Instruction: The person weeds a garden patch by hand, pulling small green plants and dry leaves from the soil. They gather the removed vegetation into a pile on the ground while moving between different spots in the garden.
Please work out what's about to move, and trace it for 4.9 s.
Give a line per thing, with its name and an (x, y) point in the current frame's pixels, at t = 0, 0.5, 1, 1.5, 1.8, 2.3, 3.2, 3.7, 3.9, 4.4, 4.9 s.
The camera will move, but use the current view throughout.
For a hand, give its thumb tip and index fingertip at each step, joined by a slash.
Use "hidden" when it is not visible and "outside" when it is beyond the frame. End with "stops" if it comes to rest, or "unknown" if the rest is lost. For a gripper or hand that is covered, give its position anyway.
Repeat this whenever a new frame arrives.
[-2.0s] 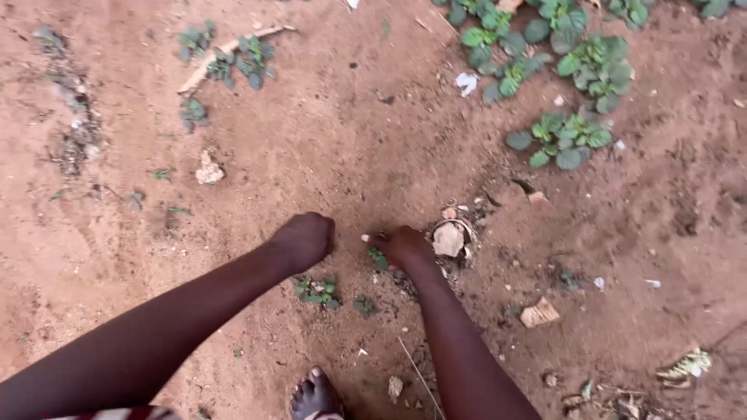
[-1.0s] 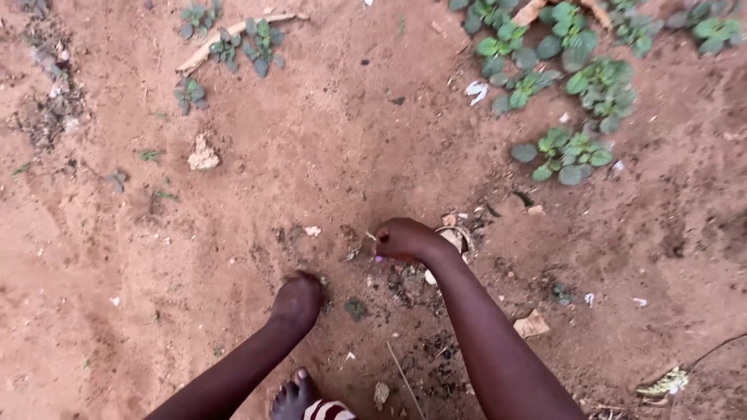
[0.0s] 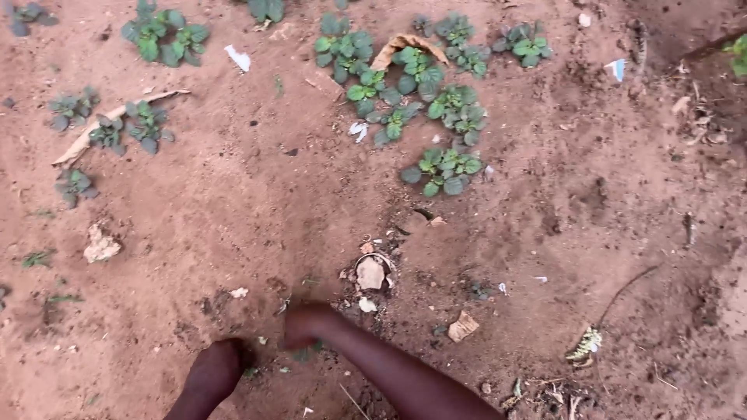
curled dry brown leaf: (399, 43) (399, 43) (399, 43) (399, 43) (399, 43) (399, 43) (399, 43) (399, 43) (399, 43) outside outside
small weed with purple undersides: (250, 371) (300, 370) (367, 315) (367, 315) (367, 315) (367, 315) hidden hidden hidden hidden hidden
small weed with purple undersides: (303, 350) (432, 181) stops
broad green leafy weed: (444, 170) (444, 170) (490, 138) (462, 126) (477, 126) (475, 142) stops
small green leafy weed: (393, 120) (393, 120) (393, 120) (393, 120) (393, 120) (393, 120) (415, 56) (423, 90) (427, 107) (441, 165) (441, 165)
bright green leafy weed: (366, 89) (366, 89) (366, 89) (366, 89) (366, 89) (366, 89) (366, 89) (366, 89) (366, 89) (392, 54) (471, 129)
left hand: (250, 360)/(250, 362) (301, 364)/(301, 376) (282, 325)/(288, 307) (277, 308)/(285, 289) (287, 262)/(292, 246) (398, 151)/(391, 123) (414, 81)/(415, 77) (401, 80)/(397, 87) (456, 137)/(444, 126) (379, 65)/(375, 51) (434, 143)/(435, 134)
right hand: (291, 343)/(305, 345) (426, 171)/(423, 159) (439, 155)/(465, 162) (460, 139)/(460, 141) (489, 139)/(513, 119) (512, 132)/(505, 134) (497, 184)/(516, 138) (458, 171)/(520, 117) (462, 173)/(529, 124) (470, 182)/(534, 115) (476, 181)/(540, 117)

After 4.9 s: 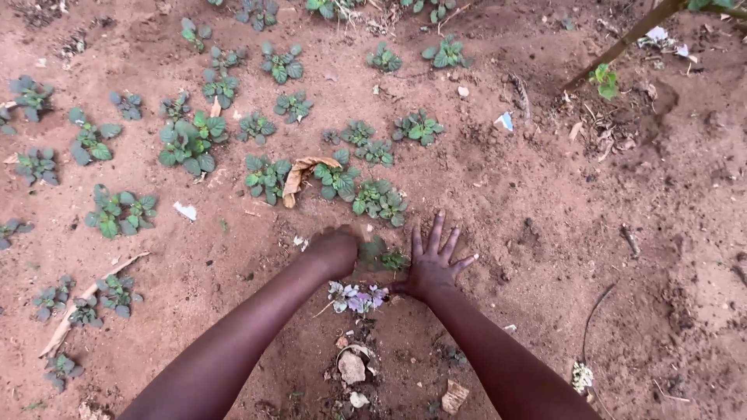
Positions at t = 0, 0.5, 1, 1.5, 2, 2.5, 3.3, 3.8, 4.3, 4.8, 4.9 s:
bright green leafy weed: (369, 249) (363, 233) (363, 233) hidden hidden hidden hidden hidden hidden hidden hidden
dark green leafy weed: (336, 177) (348, 168) (362, 237) hidden hidden hidden hidden hidden hidden hidden hidden
bushy green weed: (379, 201) (379, 201) (379, 201) (372, 195) (387, 215) (332, 255) (332, 255) (332, 255) hidden hidden hidden
green rosette weed: (266, 177) (266, 177) (266, 177) (266, 177) (266, 177) (266, 177) (266, 177) (266, 177) (266, 177) (283, 159) (278, 158)
left hand: (350, 263)/(351, 255) (339, 181)/(337, 176) (353, 229)/(354, 235) (367, 204)/(372, 195) (377, 234)/(372, 230) (339, 187)/(341, 178) (325, 174)/(320, 172) (349, 182)/(335, 183) (347, 271)/(339, 270) (287, 177)/(303, 164) (286, 183)/(303, 164)
right hand: (389, 285)/(419, 225) (389, 210)/(395, 189) (393, 208)/(402, 197) (395, 218)/(394, 219) (404, 204)/(417, 201) (384, 224)/(385, 215) (381, 223)/(394, 217) (388, 222)/(392, 218) (390, 221)/(396, 221) (377, 237)/(373, 221) (379, 229)/(374, 212)

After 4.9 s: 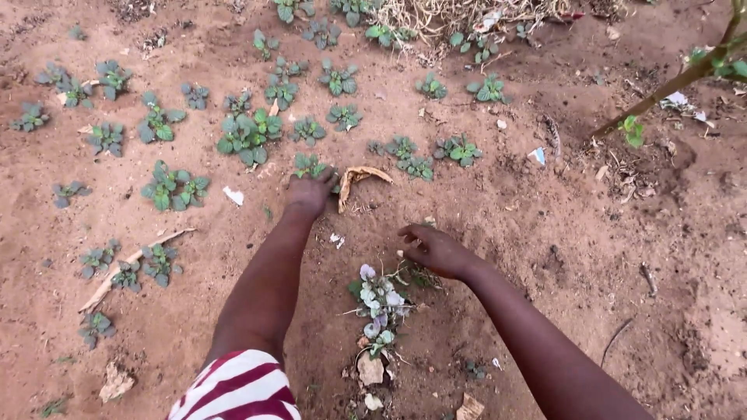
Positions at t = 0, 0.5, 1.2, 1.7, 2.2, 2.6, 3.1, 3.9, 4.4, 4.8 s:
curled dry brown leaf: (355, 174) (355, 174) (355, 174) (431, 185) (421, 267) stops
green rosette weed: (313, 170) (322, 187) (331, 188) (399, 265) hidden hidden hidden hidden hidden hidden
green rosette weed: (459, 150) (459, 150) (459, 150) (459, 150) (459, 150) (459, 150) (459, 150) (459, 150) (459, 150) (444, 159)
left hand: (317, 194)/(335, 178) (314, 194)/(312, 200) (317, 184)/(325, 186) (394, 240)/(395, 222) (447, 197)/(452, 197) (406, 185)/(409, 182) (401, 190)/(395, 191) (393, 174)/(389, 174) (454, 182)/(480, 170) (418, 166)/(424, 168)
right hand: (407, 252)/(402, 234) (429, 274)/(430, 249) (426, 275)/(425, 251) (421, 286)/(423, 250) (408, 308)/(417, 290) (407, 304)/(421, 278) (406, 308)/(416, 250) (406, 306)/(421, 281) stops

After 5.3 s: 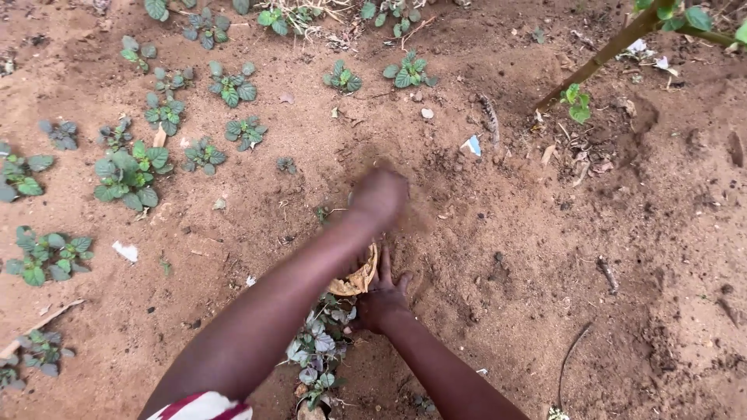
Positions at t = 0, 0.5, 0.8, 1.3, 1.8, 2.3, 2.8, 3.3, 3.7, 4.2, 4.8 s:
curled dry brown leaf: (358, 280) (358, 280) (358, 280) (358, 280) (358, 280) (87, 312) (4, 336) stops
green rosette weed: (385, 181) (364, 211) (364, 211) hidden hidden hidden hidden hidden hidden hidden hidden
large green leafy weed: (132, 174) (132, 174) (132, 174) (132, 174) (132, 174) (132, 174) (138, 208) (154, 212) (112, 255) (134, 314) (134, 314)
small gray-green rosette weed: (204, 155) (204, 155) (204, 155) (204, 155) (204, 155) (204, 155) (204, 155) (204, 155) (204, 155) (204, 155) (197, 208)
left hand: (389, 196)/(387, 173) (291, 169)/(301, 172) (318, 212)/(327, 205) (342, 234)/(357, 224) (110, 413)/(69, 382) (111, 411)/(79, 387) (111, 416)/(85, 389) (106, 417)/(78, 389) (114, 403)/(87, 383) outside/(80, 415) (133, 419)/(87, 400)
right hand: (348, 329)/(364, 300) (344, 332)/(360, 294) (351, 332)/(362, 292) (365, 340)/(386, 317) (374, 335)/(366, 289) (122, 293)/(139, 284) (69, 258)/(67, 244) (129, 229)/(144, 221) (95, 247)/(119, 234) (141, 231)/(170, 228) (171, 216)/(191, 215)

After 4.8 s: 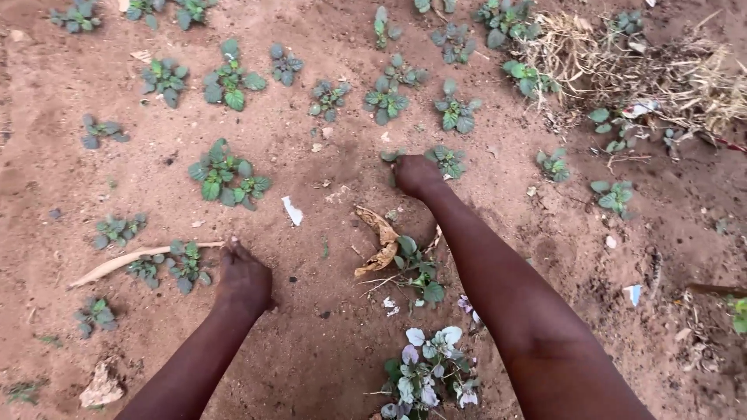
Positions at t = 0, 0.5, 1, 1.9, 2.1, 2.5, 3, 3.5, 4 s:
small gray-green rosette weed: (394, 163) (397, 164) (397, 169) (411, 161) (413, 156) (401, 156) (389, 164) stops
small green rosette weed: (446, 161) (446, 161) (446, 161) (446, 161) (446, 161) (444, 157) (440, 152) (445, 150) (397, 185)
right hand: (394, 167)/(400, 172) (405, 165)/(406, 157) (400, 171)/(403, 168) (402, 167)/(402, 159) (401, 167)/(402, 157) (398, 152)/(390, 142) (431, 157)/(452, 157) (440, 159)/(446, 155) (393, 181)/(393, 152)

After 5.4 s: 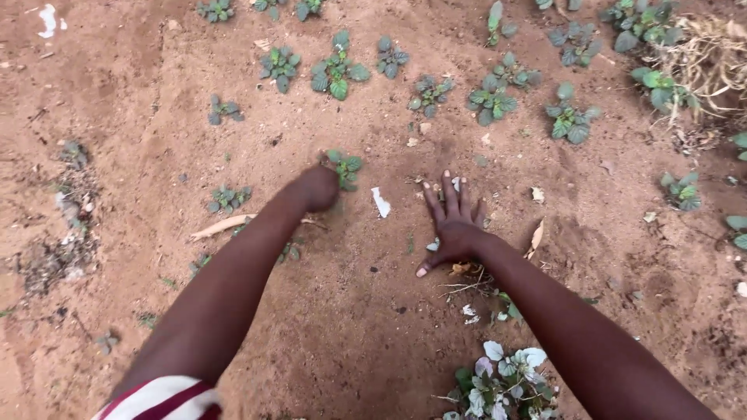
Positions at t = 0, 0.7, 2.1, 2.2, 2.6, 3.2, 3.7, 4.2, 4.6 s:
long pale dry stalk: (243, 219) (243, 219) (243, 219) (243, 219) (243, 219) (243, 219) (243, 219) (233, 227) (226, 220)
wide green leafy weed: (338, 171) (364, 302) stops
dark gray-green weed: hidden hidden hidden hidden hidden (270, 238) (285, 261) (413, 156) (413, 156)
left hand: (332, 192)/(325, 195) (337, 174)/(332, 167) (328, 163)/(322, 162) (328, 167)/(322, 164) (352, 204)/(351, 193) (292, 247)/(279, 250) (292, 257)/(278, 259) (249, 246)/(252, 244) (229, 254)/(227, 249)

